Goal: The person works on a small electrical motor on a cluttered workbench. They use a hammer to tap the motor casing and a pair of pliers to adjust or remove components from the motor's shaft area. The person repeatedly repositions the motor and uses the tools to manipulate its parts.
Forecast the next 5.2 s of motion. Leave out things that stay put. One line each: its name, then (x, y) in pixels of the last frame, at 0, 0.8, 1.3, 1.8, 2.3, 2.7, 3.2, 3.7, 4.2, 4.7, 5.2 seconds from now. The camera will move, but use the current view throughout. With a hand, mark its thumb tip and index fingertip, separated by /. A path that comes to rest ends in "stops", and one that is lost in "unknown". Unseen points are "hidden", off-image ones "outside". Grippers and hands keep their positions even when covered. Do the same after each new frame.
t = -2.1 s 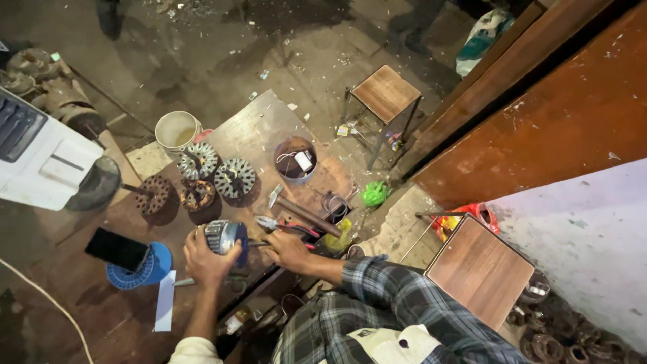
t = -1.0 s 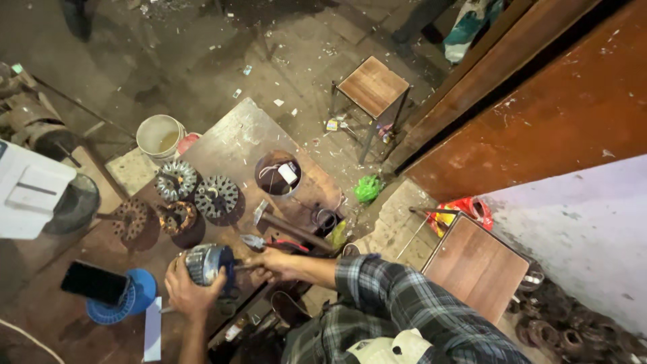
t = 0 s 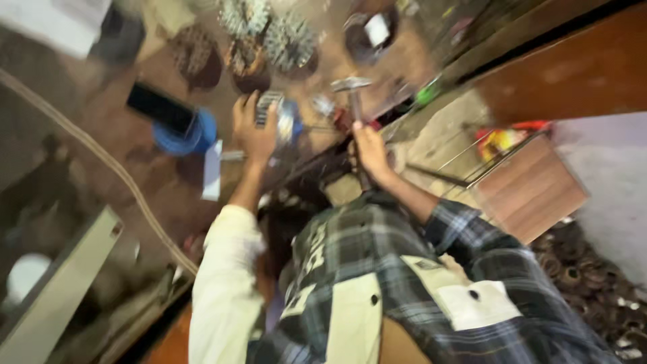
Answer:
blue and silver electric motor: (276, 116) (290, 103) (287, 112) (283, 112) (269, 138) (269, 139) (269, 138) (269, 137) (271, 135) (272, 133) (281, 109)
hammer with brown handle: (357, 119) (361, 154) (336, 132) (371, 87) (361, 111) (361, 111) (361, 111) (361, 111) (362, 108) (356, 101) (341, 123)
left hand: (274, 109)/(256, 94) (277, 90)/(257, 85) (277, 93)/(259, 87) (276, 99)/(263, 87) (263, 117)/(248, 105) (261, 121)/(247, 108) (262, 120)/(248, 108) (263, 119)/(249, 106) (266, 117)/(251, 104) (265, 118)/(251, 106) (276, 94)/(260, 84)
right hand: (357, 126)/(352, 143) (351, 162)/(341, 171) (336, 124)/(329, 146) (365, 103)/(372, 94) (314, 151)/(315, 138) (312, 149)/(314, 150) (308, 159)/(311, 143) (309, 140)/(311, 152) (343, 117)/(347, 95) (347, 106)/(352, 92) (342, 106)/(347, 88)

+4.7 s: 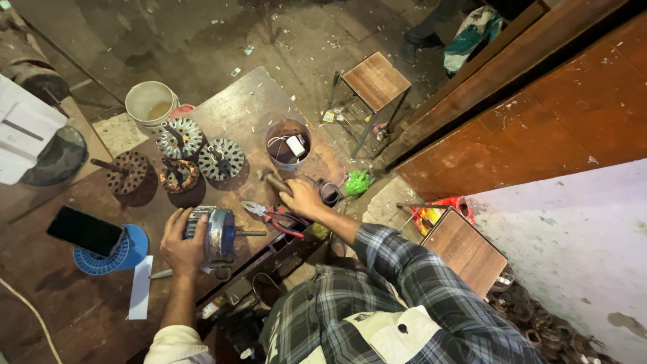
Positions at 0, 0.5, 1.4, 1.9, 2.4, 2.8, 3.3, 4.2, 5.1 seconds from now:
blue and silver electric motor: (211, 233) (219, 209) (224, 205) (218, 205) (219, 201) (216, 203) (211, 212) (214, 210) (211, 220)
hammer with brown handle: (289, 191) (276, 213) (289, 196) (303, 212) (278, 239) (286, 236) (294, 180) (300, 191) (300, 191)
left hand: (203, 219)/(189, 211) (213, 197)/(197, 190) (219, 196)/(203, 190) (208, 195)/(190, 196) (210, 193)/(192, 192) (206, 192)/(187, 193) (205, 200)/(188, 196) (211, 199)/(194, 194) (209, 208)/(193, 200)
right hand: (281, 196)/(284, 185) (276, 199)/(278, 183) (274, 195)/(276, 190) (296, 212)/(306, 190) (277, 235)/(283, 217) (278, 229)/(282, 208) (296, 188)/(285, 176) (270, 198)/(276, 211) (264, 207)/(275, 217)

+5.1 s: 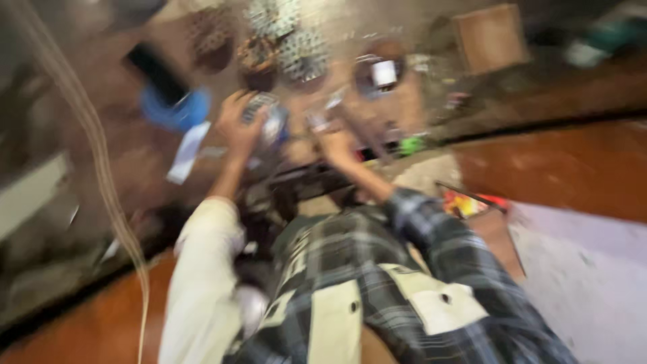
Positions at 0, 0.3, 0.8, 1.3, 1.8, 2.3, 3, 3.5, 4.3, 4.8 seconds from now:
blue and silver electric motor: (265, 119) (266, 119) (265, 123) (272, 127) (265, 126) (269, 115) (267, 117) (266, 129) (277, 118) (278, 118)
hammer with brown handle: (358, 127) (358, 127) (358, 127) (349, 116) (351, 119) (333, 142) (319, 144) (353, 130) (374, 111) (374, 111)
left hand: (266, 106)/(254, 92) (283, 115)/(239, 81) (279, 144)/(234, 110) (288, 152)/(240, 113) (283, 143)/(235, 119) (290, 130)/(238, 114) (290, 131)/(235, 117) (288, 147)/(241, 118) (293, 145)/(244, 113) (295, 143)/(245, 111)
right hand: (314, 129)/(319, 143) (294, 136)/(300, 145) (293, 146)/(294, 139) (343, 129)/(353, 109) (349, 129)/(356, 112) (341, 126)/(329, 141) (321, 120)/(313, 138) (348, 131)/(356, 122) (318, 129)/(320, 139) (320, 146)/(325, 135)

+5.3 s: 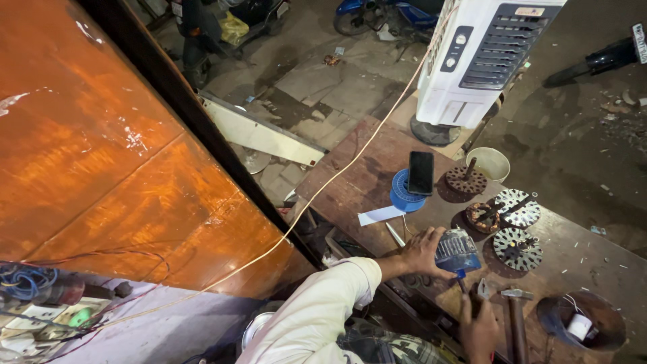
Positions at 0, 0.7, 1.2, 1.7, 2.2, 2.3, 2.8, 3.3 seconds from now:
blue and silver electric motor: (457, 253) (456, 249) (462, 245) (468, 253) (470, 259) stops
metal scissors: (401, 244) (401, 244) (401, 244) (401, 244) (401, 244) (401, 244) (428, 247) (429, 228)
left hand: (450, 279)/(442, 227) (449, 276)/(442, 224) (473, 266)/(439, 224) (423, 274)/(421, 250) (398, 249)/(409, 230) (404, 252)/(411, 230) (416, 289)/(427, 255) (430, 274)/(438, 236)
right hand: (467, 297)/(476, 297) (479, 293)/(474, 302) (451, 291)/(481, 275) (461, 283)/(501, 255) (469, 293)/(499, 257) (469, 293)/(500, 257) (471, 293)/(504, 258) (491, 301)/(511, 266)

